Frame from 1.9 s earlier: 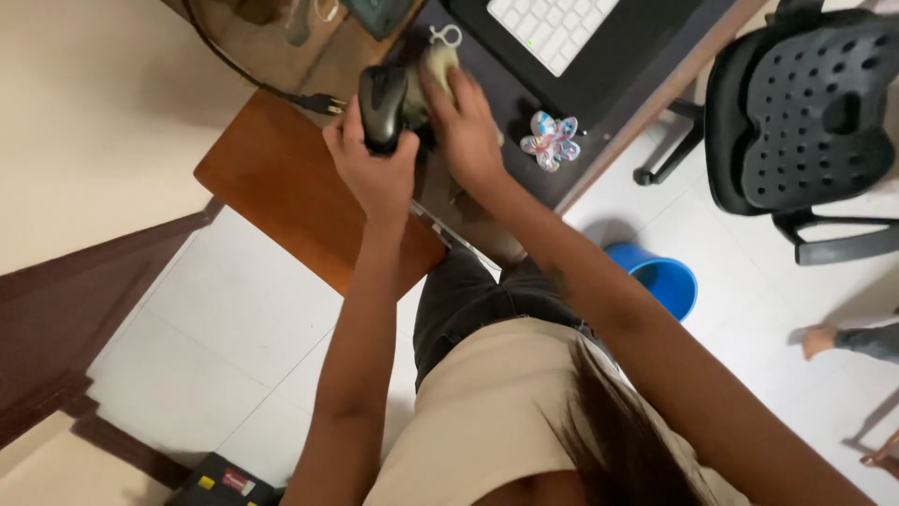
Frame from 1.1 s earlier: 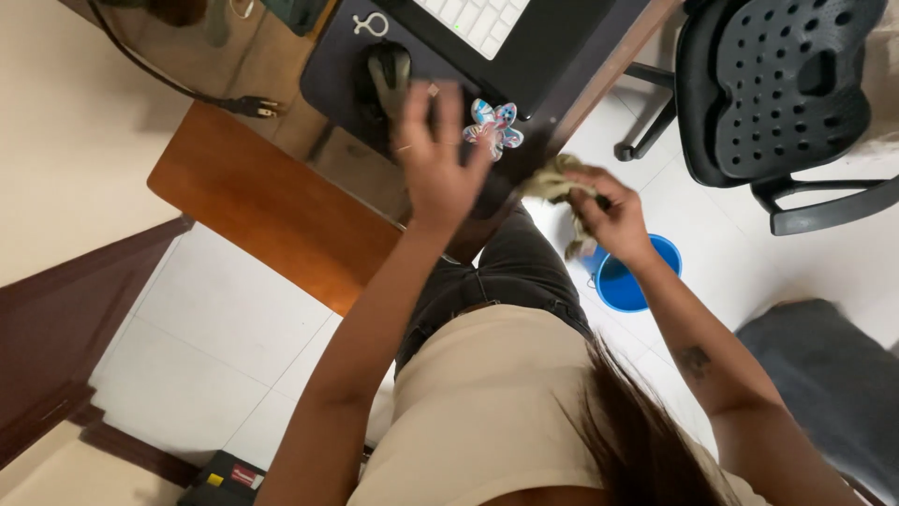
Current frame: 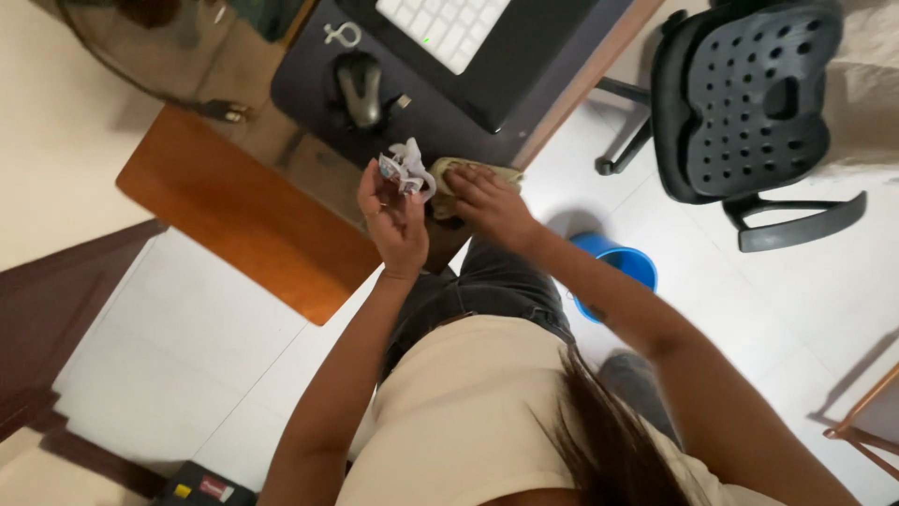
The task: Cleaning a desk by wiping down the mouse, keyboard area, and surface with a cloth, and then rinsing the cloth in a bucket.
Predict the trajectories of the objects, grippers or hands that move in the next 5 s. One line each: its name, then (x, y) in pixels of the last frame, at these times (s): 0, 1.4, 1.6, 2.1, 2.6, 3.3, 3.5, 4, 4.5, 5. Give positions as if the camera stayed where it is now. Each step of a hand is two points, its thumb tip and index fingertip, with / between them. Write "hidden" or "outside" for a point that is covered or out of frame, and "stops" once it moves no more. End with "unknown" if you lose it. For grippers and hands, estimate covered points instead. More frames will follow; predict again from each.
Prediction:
olive green cloth: (461, 183) outside (545, 31) outside (469, 170) outside outside (310, 48) (464, 112) (435, 204)
colorful flower hair clip: (406, 170) (407, 170) (406, 170) (401, 173) (382, 190) (323, 212) (321, 219) (330, 213) (311, 188) (251, 109)
left hand: (411, 193)/(371, 164) (412, 185)/(377, 166) (415, 186)/(380, 166) (411, 189)/(373, 170) (385, 206)/(349, 188) (326, 235)/(296, 212) (325, 240)/(295, 220) (333, 232)/(307, 210) (316, 208)/(284, 195) (273, 113)/(217, 105)
right hand: (451, 219)/(450, 204) outside (524, 54)/(517, 24) outside (450, 196)/(436, 184) outside outside (317, 74)/(311, 39) (477, 141)/(473, 120) (454, 208)/(436, 193)

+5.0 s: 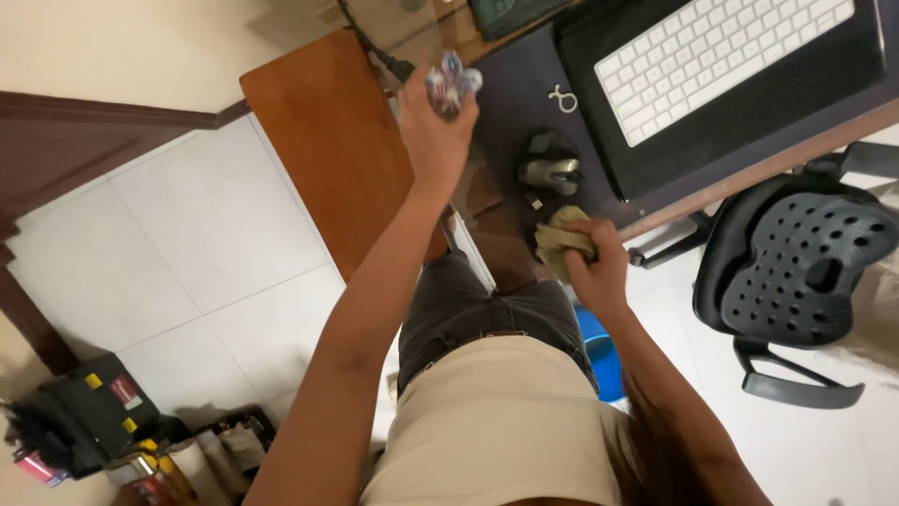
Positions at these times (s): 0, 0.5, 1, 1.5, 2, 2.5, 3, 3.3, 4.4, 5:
olive green cloth: (562, 239) (552, 240) (552, 255) (566, 246) (573, 231) (564, 233) (563, 231) (563, 235) (571, 229) (627, 220)
black and grey mouse: (549, 174) (549, 174) (549, 174) (549, 174) (549, 174) (549, 174) (537, 178) (541, 181) (558, 154) (558, 154)
colorful flower hair clip: (451, 84) (447, 22) outside (430, 12) (430, 12) (440, 28) (482, 127) (471, 133) (516, 73) (516, 73)
small white ring clip: (563, 98) (563, 98) (563, 98) (565, 110) (538, 110) stops
left hand: (468, 96)/(427, 67) (466, 31)/(429, 20) (440, 9)/outside (564, 111)/(562, 98) (536, 123)/(540, 89) (448, 54)/(421, 21) (489, 151)/(463, 124) (493, 150)/(454, 125) (517, 141)/(504, 125) (584, 204)/(582, 179)
right hand: (578, 250)/(569, 230) (564, 250)/(560, 227) (568, 265)/(554, 248) (581, 252)/(574, 240) (579, 239)/(580, 222) (551, 220)/(592, 157) (553, 206)/(556, 164) (547, 203)/(579, 194) (545, 210)/(584, 179) (640, 259)/(619, 229)

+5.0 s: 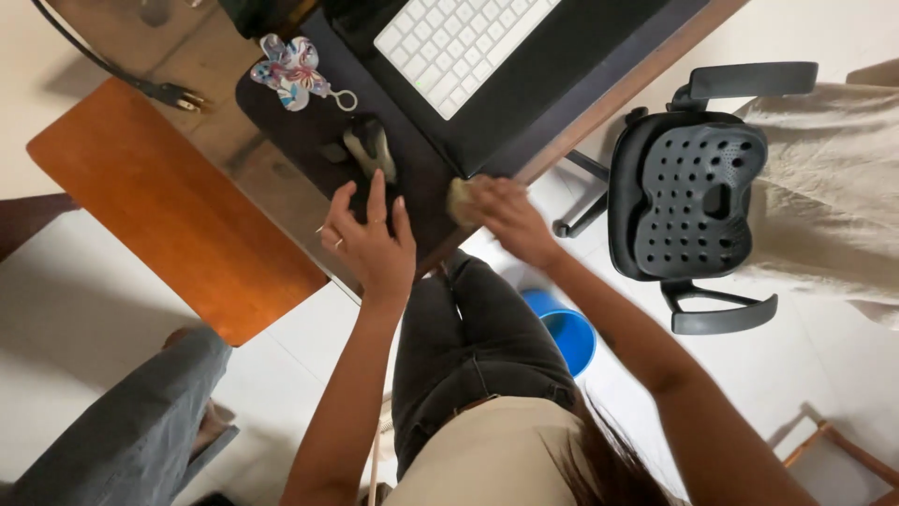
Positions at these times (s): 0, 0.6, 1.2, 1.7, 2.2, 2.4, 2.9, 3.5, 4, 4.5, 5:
olive green cloth: (466, 201) (539, 141) outside outside outside outside outside outside outside outside (596, 57)
white keyboard: (466, 37) (466, 37) (466, 37) (466, 37) (466, 37) (466, 37) (466, 37) (506, 30) (487, 9) outside outside
left hand: (398, 197)/(382, 170) (418, 171)/(386, 130) (477, 87)/(381, 16) (482, 104)/(384, 26) (491, 106)/(395, 59) (488, 110)/(392, 63) (490, 110)/(392, 62) (493, 107)/(392, 46) (472, 94)/(376, 55) (465, 96)/(378, 59) (468, 122)/(451, 81)
right hand: (490, 239)/(464, 213) (521, 168)/(513, 153) outside outside (381, 31)/(339, 28) outside/(376, 14) outside outside outside outside (604, 84)/(585, 56)

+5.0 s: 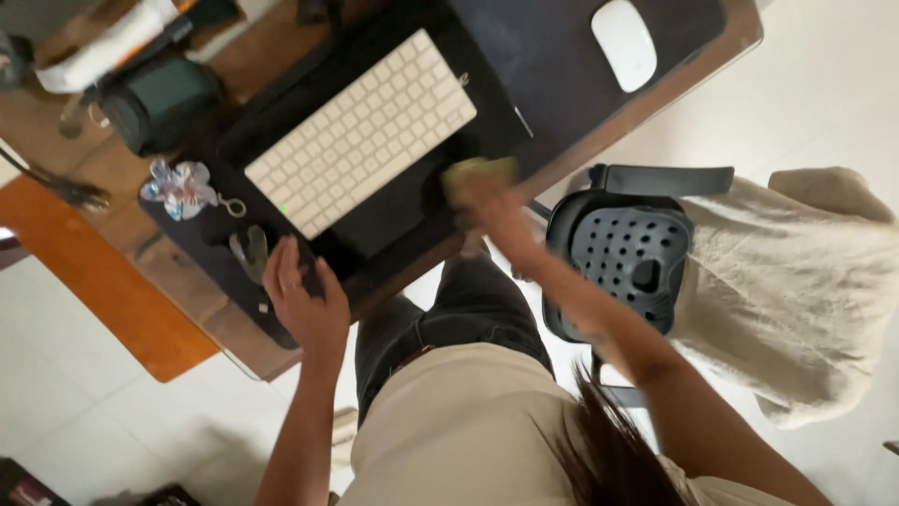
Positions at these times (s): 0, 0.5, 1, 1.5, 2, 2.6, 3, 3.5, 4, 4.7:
olive green cloth: (475, 183) outside (630, 145) (777, 46) (608, 36) outside outside outside outside outside
white mouse: (624, 45) (624, 45) (639, 40) (625, 53) outside (585, 44) (586, 29) stops
left hand: (316, 259)/(289, 236) (343, 259)/(339, 246) (617, 48)/(673, 12) (624, 34)/(644, 31) outside (564, 45)/(597, 27) (618, 1)/outside outside outside outside
right hand: (486, 203)/(460, 185) (507, 24)/outside (648, 156)/(647, 129) (795, 47)/(800, 27) (596, 74)/(570, 30) (677, 23)/outside outside outside outside outside

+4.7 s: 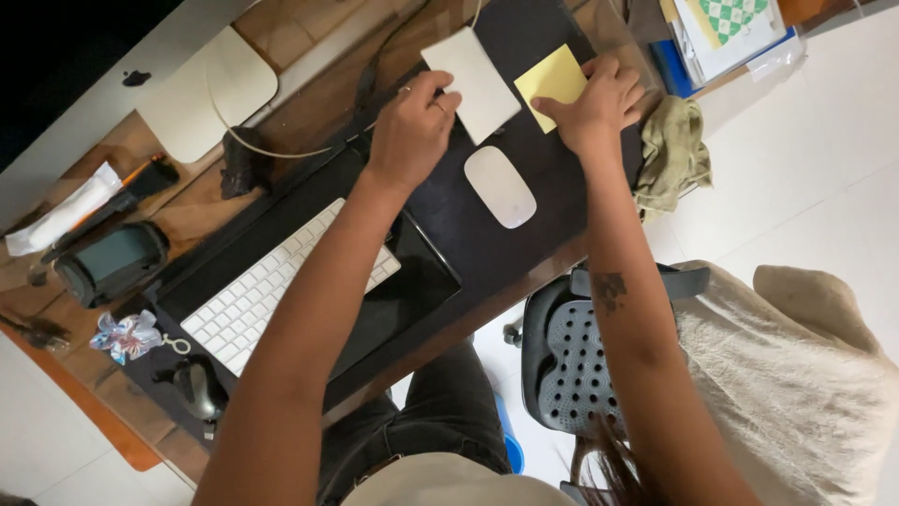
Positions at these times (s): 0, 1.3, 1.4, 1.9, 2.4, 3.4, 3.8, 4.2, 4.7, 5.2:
olive green cloth: (674, 152) (682, 128) (667, 102) (520, 8) (639, 66) (590, 68) (612, 77) (566, 76) (411, 41) (414, 57)
yellow sticky note pad: (553, 87) (447, 162) (445, 162) (435, 159) (512, 91) (535, 82) stops
white card: (471, 84) (436, 167) (434, 167) (424, 163) (506, 96) (527, 78) stops
white and black cables: (358, 129) (358, 129) (358, 129) (358, 129) (358, 129) (414, 34) (411, 24) outside outside (392, 18)
left hand: (451, 103)/(454, 98) (437, 148)/(427, 142) (435, 151)/(411, 140) (423, 149)/(405, 147) (500, 84)/(504, 79) (424, 45)/(424, 9) (414, 36)/(418, 20) (387, 10)/outside (372, 9)/outside (399, 29)/(375, 6)
right hand: (537, 102)/(586, 76) (680, 149)/(703, 109) (659, 104)/(691, 76) (531, 28)/outside (641, 72)/(666, 35) (596, 62)/(614, 29) (618, 70)/(637, 40) (565, 94)/(578, 51) (430, 64)/(416, 46) (446, 64)/(408, 43)

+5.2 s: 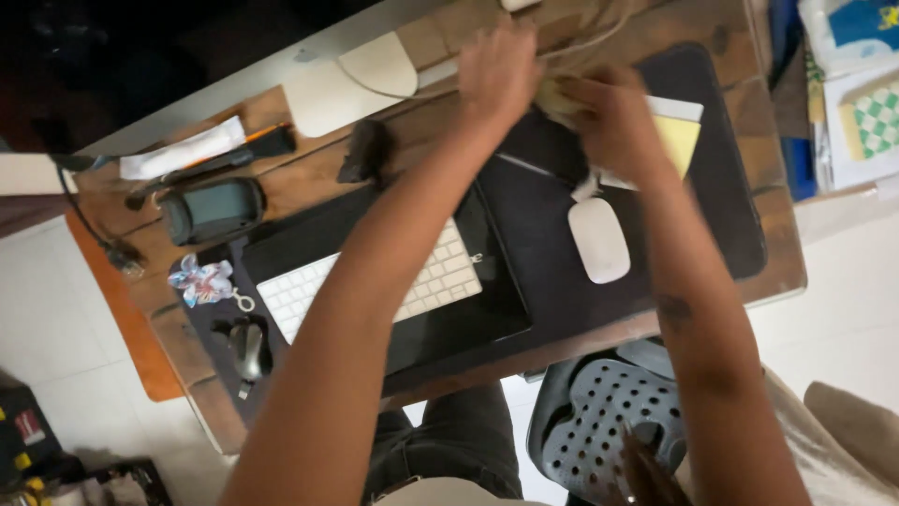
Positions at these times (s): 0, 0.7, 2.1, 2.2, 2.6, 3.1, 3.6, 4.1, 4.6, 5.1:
olive green cloth: (562, 101) (417, 117) (355, 158) (361, 156) (458, 32) (405, 117) (533, 85) (600, 117) (579, 92) (509, 117)
white and black cables: (541, 53) (541, 75) (541, 75) (541, 75) (541, 75) (541, 75) (541, 75) (536, 64) (531, 64) (538, 54)
small dark figurine: (365, 150) (340, 140) (303, 167) (310, 160) (349, 140) (349, 135) (354, 149) stops
left hand: (541, 64)/(527, 38) (346, 162)/(336, 117) (309, 184)/(286, 140) (317, 179)/(296, 136) (361, 152)/(330, 118) (365, 147)/(326, 116) (427, 156)/(445, 129) (531, 73)/(524, 63) (514, 83)/(506, 86) (518, 66)/(510, 75)
right hand: (588, 114)/(557, 85) (434, 124)/(410, 109) (384, 162)/(373, 152) (384, 153)/(361, 142) (472, 56)/(450, 34) (450, 124)/(406, 121) (565, 92)/(527, 66) (637, 126)/(597, 105) (613, 107)/(581, 94) (516, 122)/(510, 115)

